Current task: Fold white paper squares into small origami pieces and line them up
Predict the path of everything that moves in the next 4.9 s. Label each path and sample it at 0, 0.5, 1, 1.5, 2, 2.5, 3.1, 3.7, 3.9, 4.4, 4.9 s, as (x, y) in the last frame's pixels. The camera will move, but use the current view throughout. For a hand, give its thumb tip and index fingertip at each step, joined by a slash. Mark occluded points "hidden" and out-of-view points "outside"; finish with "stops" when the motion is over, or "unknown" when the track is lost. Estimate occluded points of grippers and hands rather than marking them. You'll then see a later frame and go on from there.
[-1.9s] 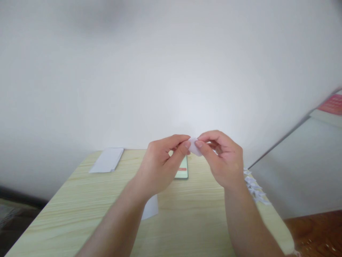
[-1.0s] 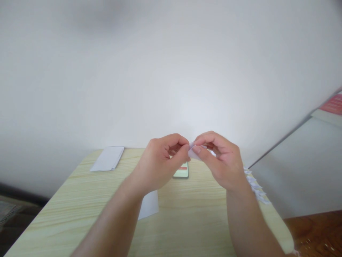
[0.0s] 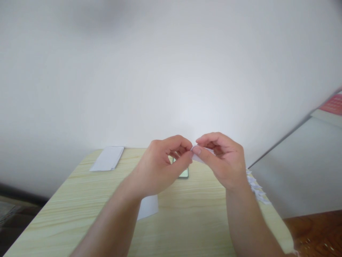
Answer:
small folded white paper: (196, 154) (197, 157) (195, 155) (194, 150) (193, 151) (193, 156) (192, 152) (194, 149) (195, 147) (195, 146) (190, 143)
left hand: (193, 154)/(194, 157) (191, 153)/(193, 157) (190, 151)/(190, 153) (190, 146)/(189, 148) (189, 146)/(188, 150) (188, 147)/(187, 155) (192, 146)/(184, 160) (192, 145)/(179, 158) (193, 147)/(183, 159) (192, 148)/(183, 160) (186, 143)/(184, 146)
right hand: (196, 149)/(198, 145) (197, 150)/(198, 154) (200, 150)/(200, 154) (201, 146)/(201, 148) (201, 146)/(200, 148) (199, 148)/(200, 150) (199, 144)/(199, 149) (201, 140)/(200, 147) (201, 139)/(201, 145) (205, 138)/(202, 144) (197, 145)/(200, 141)

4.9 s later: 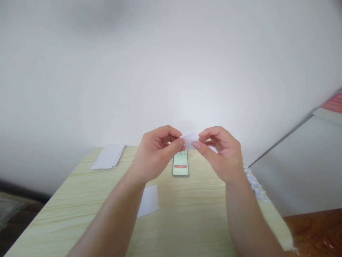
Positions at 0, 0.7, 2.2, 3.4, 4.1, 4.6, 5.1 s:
small folded white paper: (190, 141) (190, 140) (189, 136) (191, 228) stops
left hand: (186, 141)/(184, 143) (184, 140)/(181, 140) (187, 148)/(181, 158) (180, 245)/(190, 242) (180, 250)/(190, 243) (179, 253)/(190, 242) (179, 256)/(190, 246)
right hand: (197, 143)/(200, 138) (198, 147)/(191, 134) (198, 148)/(196, 146) (204, 242)/(196, 240) (197, 230)/(198, 231) stops

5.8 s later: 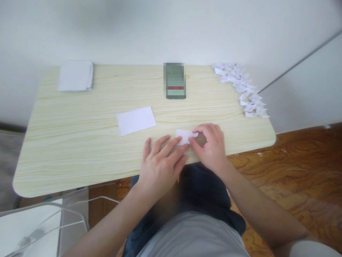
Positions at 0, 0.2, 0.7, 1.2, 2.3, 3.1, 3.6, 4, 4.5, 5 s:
left hand: (184, 157)/(189, 147) (186, 160)/(191, 148) (186, 168)/(189, 152) (180, 157)/(186, 154) (183, 146)/(181, 148) (181, 146)/(183, 146) (181, 147)/(183, 147) (182, 148)/(183, 147) (181, 149)/(183, 147) (177, 148)/(184, 147)
right hand: (193, 139)/(194, 136) (195, 138)/(196, 138) (191, 144)/(191, 139) (190, 146)/(191, 140) (190, 148)/(191, 148) (192, 148)/(191, 147) (193, 147)/(192, 147) (190, 147)/(191, 148) stops

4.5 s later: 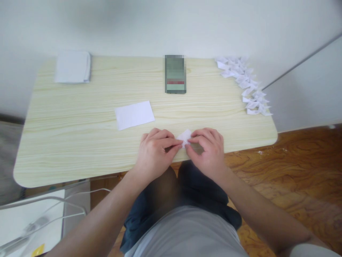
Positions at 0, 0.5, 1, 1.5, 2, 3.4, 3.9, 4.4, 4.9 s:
small folded white paper: (184, 138) (184, 139) (181, 140) (180, 151) (179, 156) (177, 157) (177, 157) (176, 159) (177, 151)
left hand: (179, 145)/(182, 143) (175, 143)/(182, 143) (175, 157)/(183, 151) (173, 159)/(177, 150) (176, 163)/(177, 156) (173, 158)/(173, 159) (167, 160)/(173, 158) (168, 167)/(173, 165) (172, 153)/(171, 149)
right hand: (189, 144)/(190, 143) (189, 146)/(189, 143) (191, 143)/(186, 142) (187, 141)/(179, 144) (186, 162)/(178, 154) (182, 156)/(182, 158) (188, 156)/(182, 156) (185, 164)/(181, 163) (182, 150)/(181, 149)

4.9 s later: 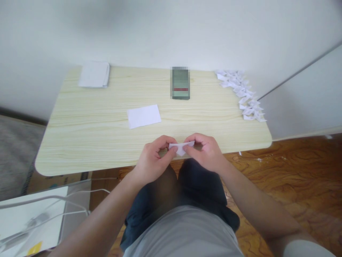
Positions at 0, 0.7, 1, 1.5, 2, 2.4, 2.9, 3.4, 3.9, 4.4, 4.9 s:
small folded white paper: (181, 148) (184, 146) (183, 146) (184, 143) (183, 143) (193, 78) outside outside outside outside outside
left hand: (177, 149)/(176, 147) (181, 145)/(179, 143) (177, 145)/(177, 144) (178, 148)/(176, 147) (183, 143)/(180, 141) (190, 88)/(187, 84) outside outside outside outside outside
right hand: (185, 147)/(184, 146) (183, 144)/(185, 143) (186, 143)/(185, 142) (189, 142)/(190, 138) (190, 141)/(190, 139) (201, 76)/(202, 73) outside outside outside outside outside

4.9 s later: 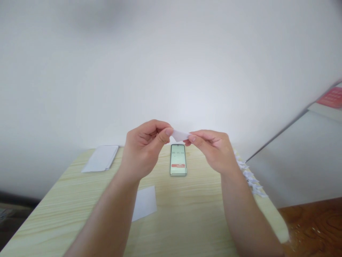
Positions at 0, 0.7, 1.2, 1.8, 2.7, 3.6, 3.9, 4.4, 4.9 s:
small folded white paper: (180, 136) (176, 129) (178, 132) (183, 130) (182, 129) (180, 129) (184, 135) stops
left hand: (174, 132)/(173, 135) (176, 134)/(175, 133) (176, 134)/(178, 133) (177, 133)/(181, 130) (174, 129)/(184, 122) (177, 131)/(174, 126) (182, 139)/(183, 135) (181, 138)/(180, 137) (180, 140)/(181, 140)
right hand: (190, 138)/(185, 140) (187, 135)/(186, 132) (187, 137)/(184, 134) (181, 142)/(180, 134) (184, 138)/(175, 134) (186, 144)/(186, 133) (187, 138)/(187, 132) (188, 139)/(187, 135) (187, 139)/(185, 137)

